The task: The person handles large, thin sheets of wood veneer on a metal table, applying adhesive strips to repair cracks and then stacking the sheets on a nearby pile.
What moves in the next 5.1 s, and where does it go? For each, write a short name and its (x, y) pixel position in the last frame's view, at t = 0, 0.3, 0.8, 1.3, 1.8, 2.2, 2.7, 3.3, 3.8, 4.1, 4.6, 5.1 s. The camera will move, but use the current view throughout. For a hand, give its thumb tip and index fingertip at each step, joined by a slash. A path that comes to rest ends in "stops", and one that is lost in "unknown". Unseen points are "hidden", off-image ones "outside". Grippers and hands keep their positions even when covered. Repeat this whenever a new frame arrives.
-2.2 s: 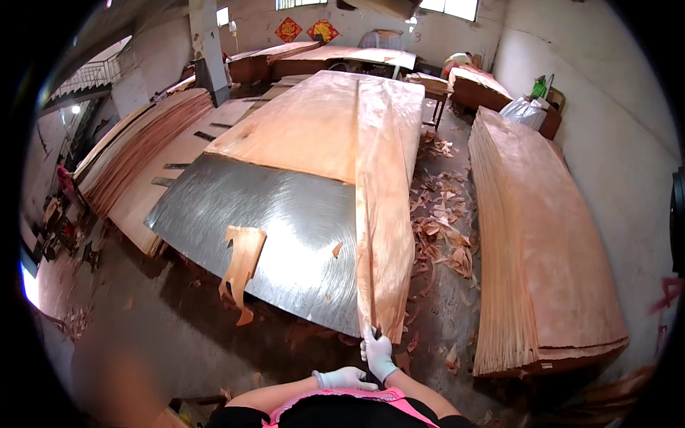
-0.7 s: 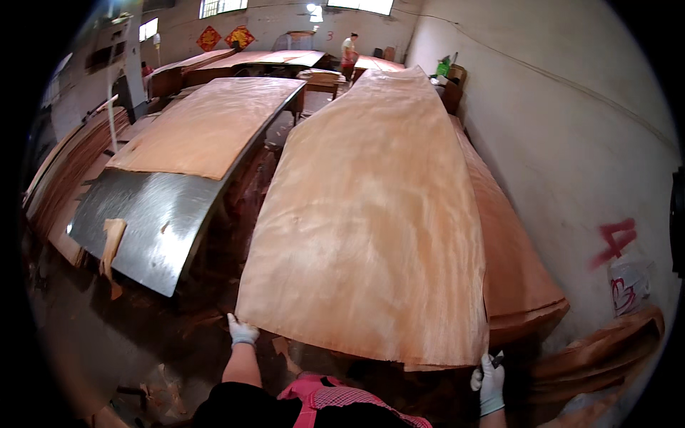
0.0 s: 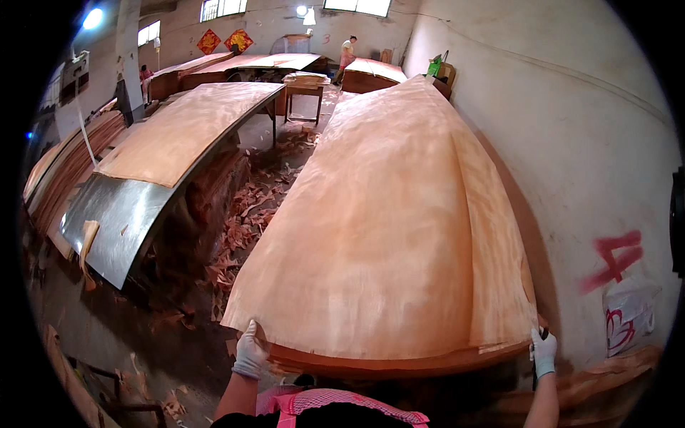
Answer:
large veneer sheet: (385, 214) (422, 220) (434, 236) (427, 230) (404, 247) (401, 262) (413, 264) (394, 226) stops
long thin black rod: hidden hidden hidden hidden hidden hidden hidden (523, 352) (527, 228) (461, 219) (330, 208) (173, 232)
dark utility knife: (543, 335) (550, 320) (538, 343) (536, 333) (530, 350) (530, 355) (529, 360) (523, 367) (552, 328) (481, 303) (364, 313) (201, 325)
left hand: (251, 322)/(256, 318) (281, 326)/(286, 326) (275, 344)/(283, 339) (281, 329)/(287, 322) (293, 327)/(296, 331) (293, 335)/(292, 339) (287, 337)/(287, 340) (335, 342)/(310, 330) (338, 343)/(314, 331) (340, 343)/(315, 333) (276, 370)/(269, 360) (184, 349)/(190, 346)
right hand: (534, 331)/(532, 331) (546, 319)/(546, 317) (533, 340)/(533, 339) (530, 328)/(530, 334) (528, 323)/(526, 329) (526, 325)/(524, 330) (526, 329)/(523, 336) (523, 368)/(523, 375) (552, 326)/(553, 331) (481, 299)/(476, 306) (357, 306)/(352, 314) (190, 329)/(194, 337)

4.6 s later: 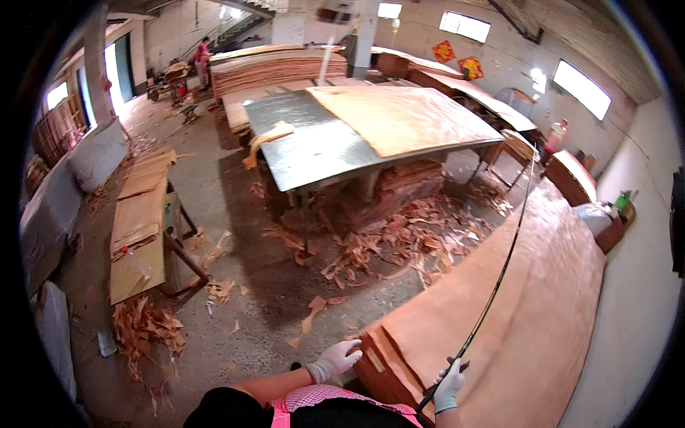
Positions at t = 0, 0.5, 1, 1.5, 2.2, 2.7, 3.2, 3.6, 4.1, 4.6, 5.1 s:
large veneer sheet with hole: (401, 116) (401, 116) (401, 116) (401, 116) (395, 128) (401, 116) (403, 111) (398, 133) (403, 159) (393, 153) (383, 142)
long thin black rod: (503, 273) (375, 197) (339, 155) (346, 127) (357, 121) (338, 116) (322, 102) (334, 110) (353, 134) (340, 140) (340, 140)
dark utility knife: (458, 366) (330, 272) (347, 223) (385, 178) (386, 161) (393, 122) (401, 118) (409, 188) (448, 253) (378, 206) (355, 189)
left hand: (363, 353)/(361, 341) (301, 276)/(305, 278) (269, 243)/(264, 249) (281, 198)/(278, 204) (320, 192)/(318, 198) (318, 189)/(318, 192) (308, 186)/(309, 190) (312, 185)/(312, 190) (314, 190)/(311, 199) (280, 166)/(270, 159) (267, 149)/(263, 145)
right hand: (459, 358)/(448, 360) (319, 267)/(314, 274) (346, 213)/(344, 215) (379, 175)/(381, 176) (385, 157)/(385, 161) (389, 113)/(389, 113) (400, 109)/(399, 108) (405, 186)/(404, 186) (446, 255)/(444, 257) (374, 197)/(373, 207) (351, 184)/(350, 190)

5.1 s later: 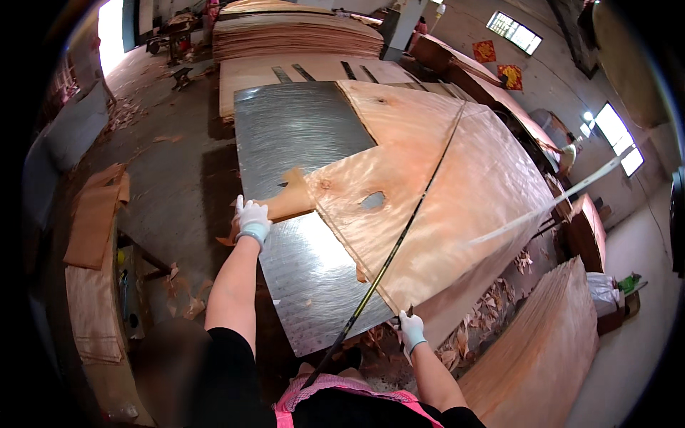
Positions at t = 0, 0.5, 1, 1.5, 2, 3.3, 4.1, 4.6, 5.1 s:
large veneer sheet with hole: (444, 209) (435, 225) (435, 211) (414, 201) stops
dark utility knife: (406, 319) (386, 352) (399, 328) (449, 304) (436, 246) (393, 227) (358, 211) (360, 202) (378, 226)
ragged veneer scrap: (285, 201) (248, 190) (359, 228) (394, 260) (394, 253) (405, 263) (367, 247) (364, 236) (368, 254)
left hand: (268, 220)/(260, 209) (223, 231)/(221, 219) (335, 254)/(339, 232) (380, 292)/(354, 262) (398, 270)/(394, 257) (387, 279)/(366, 276) (359, 261)/(344, 252) (338, 259)/(317, 254) (315, 276)/(310, 277)
right hand: (401, 309)/(397, 316) (379, 347)/(377, 358) (394, 330)/(399, 340) (445, 296)/(442, 304) (430, 235)/(423, 239) (391, 233)/(388, 233) (356, 217)/(358, 221) (356, 208)/(358, 212) (378, 234)/(376, 236)

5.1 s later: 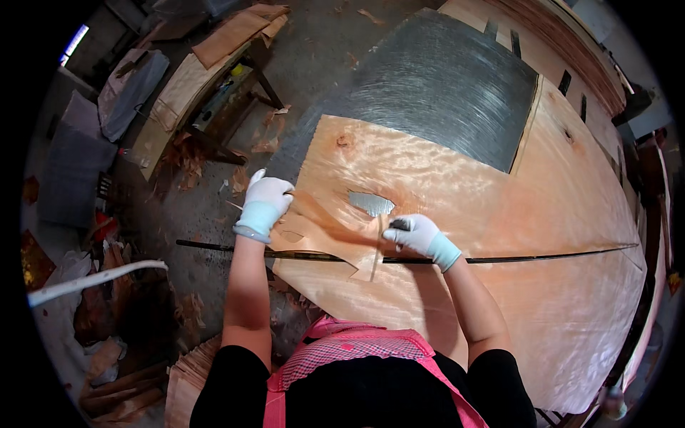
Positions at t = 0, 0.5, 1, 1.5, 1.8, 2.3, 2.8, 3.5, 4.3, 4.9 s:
dark utility knife: (399, 226) (416, 191) (424, 179) (439, 196) (433, 216) (419, 216) (398, 206) (354, 212) (359, 187) (385, 177)
ragged veneer scrap: (337, 230) (361, 216) (361, 207) (363, 196) (369, 181) (366, 196) stops
left hand: (292, 197)/(293, 194) (339, 204)/(337, 189) (328, 219)/(326, 206) (331, 208)/(331, 202) (332, 176)/(332, 172) (342, 214)/(338, 203) (342, 208)/(330, 190) (336, 206)/(329, 189) (354, 202)/(323, 187) (357, 202)/(347, 181)
right hand: (388, 230)/(388, 232) (406, 195)/(407, 204) (414, 181)/(414, 189) (424, 190)/(430, 207) (420, 191)/(422, 205) (407, 221)/(409, 230) (392, 213)/(393, 201) (365, 233)/(359, 206) (377, 195)/(352, 191) (398, 180)/(380, 175)

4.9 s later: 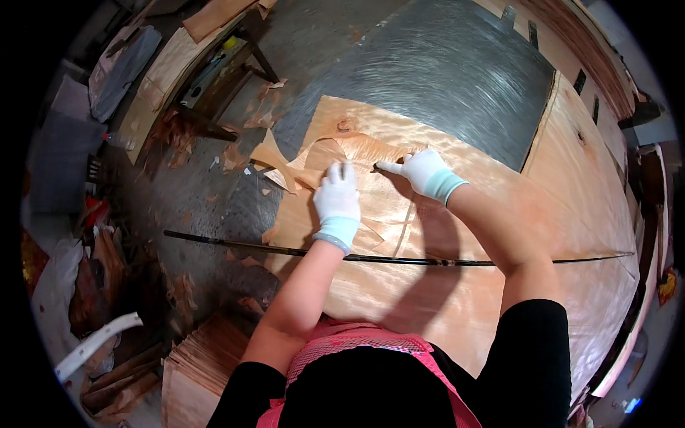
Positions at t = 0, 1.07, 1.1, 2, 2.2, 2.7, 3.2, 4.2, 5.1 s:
dark utility knife: (387, 167) (432, 151) (432, 147) (386, 205) (386, 203) (383, 201) (388, 205) (157, 245) (330, 360)
ragged veneer scrap: (372, 187) (381, 165) (382, 161) (392, 128) stops
narrow veneer offcut: hidden hidden hidden (290, 178) (295, 194) (254, 173) (233, 145) hidden hidden
long white perforated tape: (98, 340) (98, 340) (98, 340) (98, 340) (98, 340) (98, 340) (98, 340) hidden (46, 290)
left hand: (356, 193)/(344, 169) (345, 197)/(352, 162) (347, 197)/(353, 161) (314, 211)/(321, 193) (260, 198)/(262, 197) (263, 174)/(234, 167) (209, 162)/(202, 166) (153, 318)/(152, 302) (252, 267)/(264, 245)
right hand: (402, 171)/(381, 165) (417, 160)/(424, 165) (419, 154)/(426, 161) (389, 210)/(372, 198) (391, 208)/(377, 199) (391, 206)/(377, 198) (395, 210)/(380, 197) (179, 275)/(133, 244) (324, 353)/(309, 350)

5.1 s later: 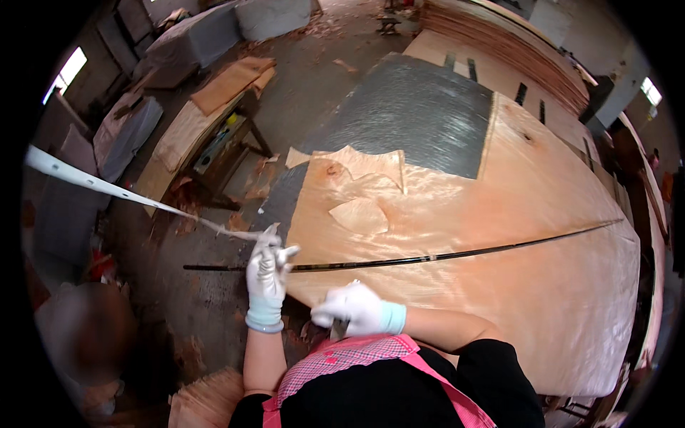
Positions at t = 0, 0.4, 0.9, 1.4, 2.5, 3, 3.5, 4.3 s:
dark utility knife: (339, 327) (356, 248) (362, 220) (363, 222) (341, 232) (355, 247) (414, 253) (396, 227)
long white perforated tape: (123, 194) (123, 326) stops
short white tape strip: (280, 257) (331, 257) (324, 222) (331, 226) (311, 227) (306, 219) (385, 232) (368, 209)
left hand: (274, 248)/(282, 240) (328, 268)/(331, 266) (324, 229)/(327, 232) (332, 230)/(332, 239) (309, 235)/(307, 243) (304, 226)/(307, 230) (384, 239)/(383, 245) (366, 213)/(363, 221)
right hand: (333, 323)/(320, 316) (353, 250)/(345, 233) (357, 225)/(344, 217) (350, 228)/(335, 216) (330, 235)/(309, 225) (337, 259)/(320, 244) (404, 256)/(391, 233) (389, 229)/(378, 208)

